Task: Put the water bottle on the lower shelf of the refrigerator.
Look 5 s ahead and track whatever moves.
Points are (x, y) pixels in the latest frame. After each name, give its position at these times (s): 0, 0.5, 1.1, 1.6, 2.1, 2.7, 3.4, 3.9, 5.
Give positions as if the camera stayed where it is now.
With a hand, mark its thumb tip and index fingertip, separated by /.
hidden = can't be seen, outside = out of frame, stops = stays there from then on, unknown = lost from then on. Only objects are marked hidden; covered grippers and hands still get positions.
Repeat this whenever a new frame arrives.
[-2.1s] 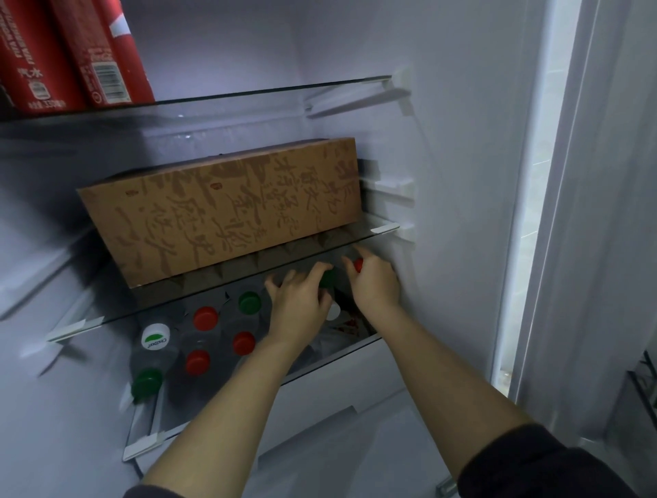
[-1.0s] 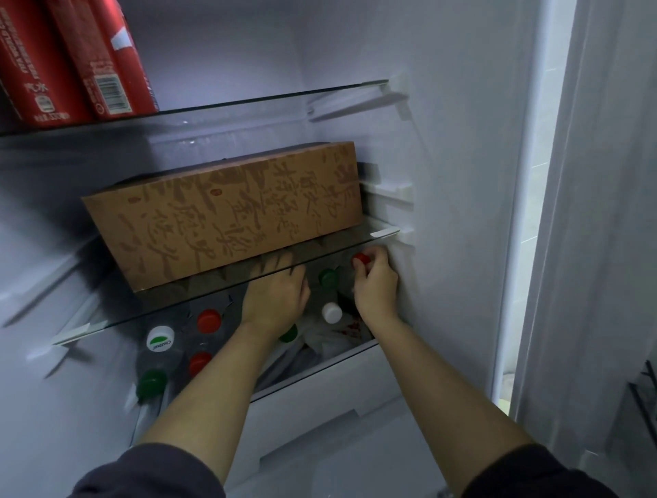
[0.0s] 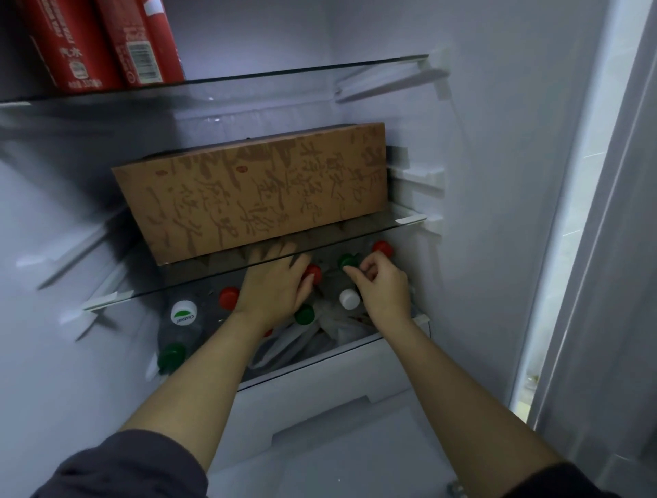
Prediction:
left hand: (307, 273)/(299, 261) (243, 286)/(211, 279) (227, 339)/(206, 339) (217, 342)/(197, 356) (281, 331)/(273, 336) (271, 335)/(267, 332) (277, 317)/(288, 279) (248, 314)/(240, 281) (93, 48)/outside
right hand: (347, 267)/(361, 273) (312, 279)/(334, 284) (301, 323)/(319, 320) (284, 319)/(302, 330) (343, 309)/(352, 315) (371, 290)/(379, 299) (315, 290)/(311, 259) (334, 274)/(336, 244) (136, 36)/(178, 12)

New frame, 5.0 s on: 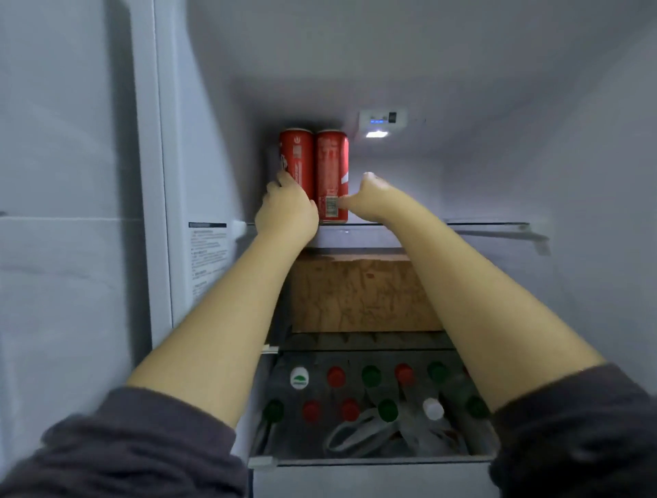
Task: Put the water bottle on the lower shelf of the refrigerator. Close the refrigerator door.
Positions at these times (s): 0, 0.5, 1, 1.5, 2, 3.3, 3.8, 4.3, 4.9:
left hand: (311, 200)/(282, 173) (295, 174)/(308, 176) (289, 173)/(309, 178) (300, 205)/(271, 175) (403, 338)/(364, 283) unknown
right hand: (337, 197)/(358, 183) (318, 205)/(320, 197) (315, 203)/(321, 195) (353, 204)/(376, 178) (463, 333)/(476, 282) unknown

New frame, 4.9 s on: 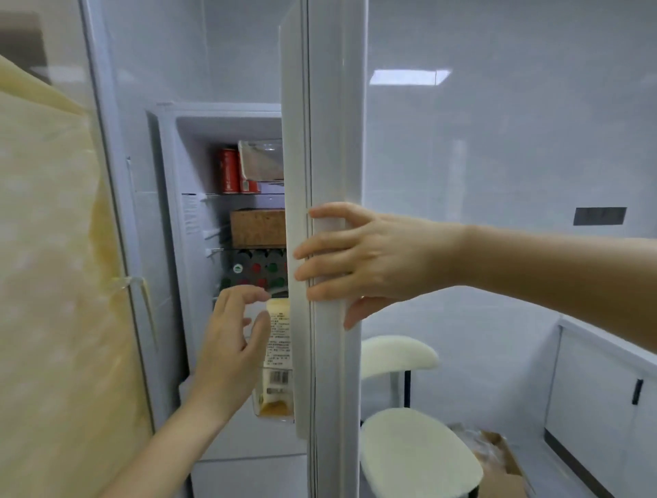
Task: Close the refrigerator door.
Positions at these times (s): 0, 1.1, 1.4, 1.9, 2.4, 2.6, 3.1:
white refrigerator door: (328, 262) (247, 242) (242, 233) (255, 232) (263, 224) stops
left hand: (269, 306)/(272, 294) (165, 316)/(149, 334) (144, 293)/(133, 311) (168, 282)/(150, 282) (176, 274)/(155, 273) stops
right hand: (329, 312)/(309, 278) (170, 274)/(138, 249) (213, 275)/(164, 226) (239, 269)/(237, 207) (241, 265)/(237, 207) stops

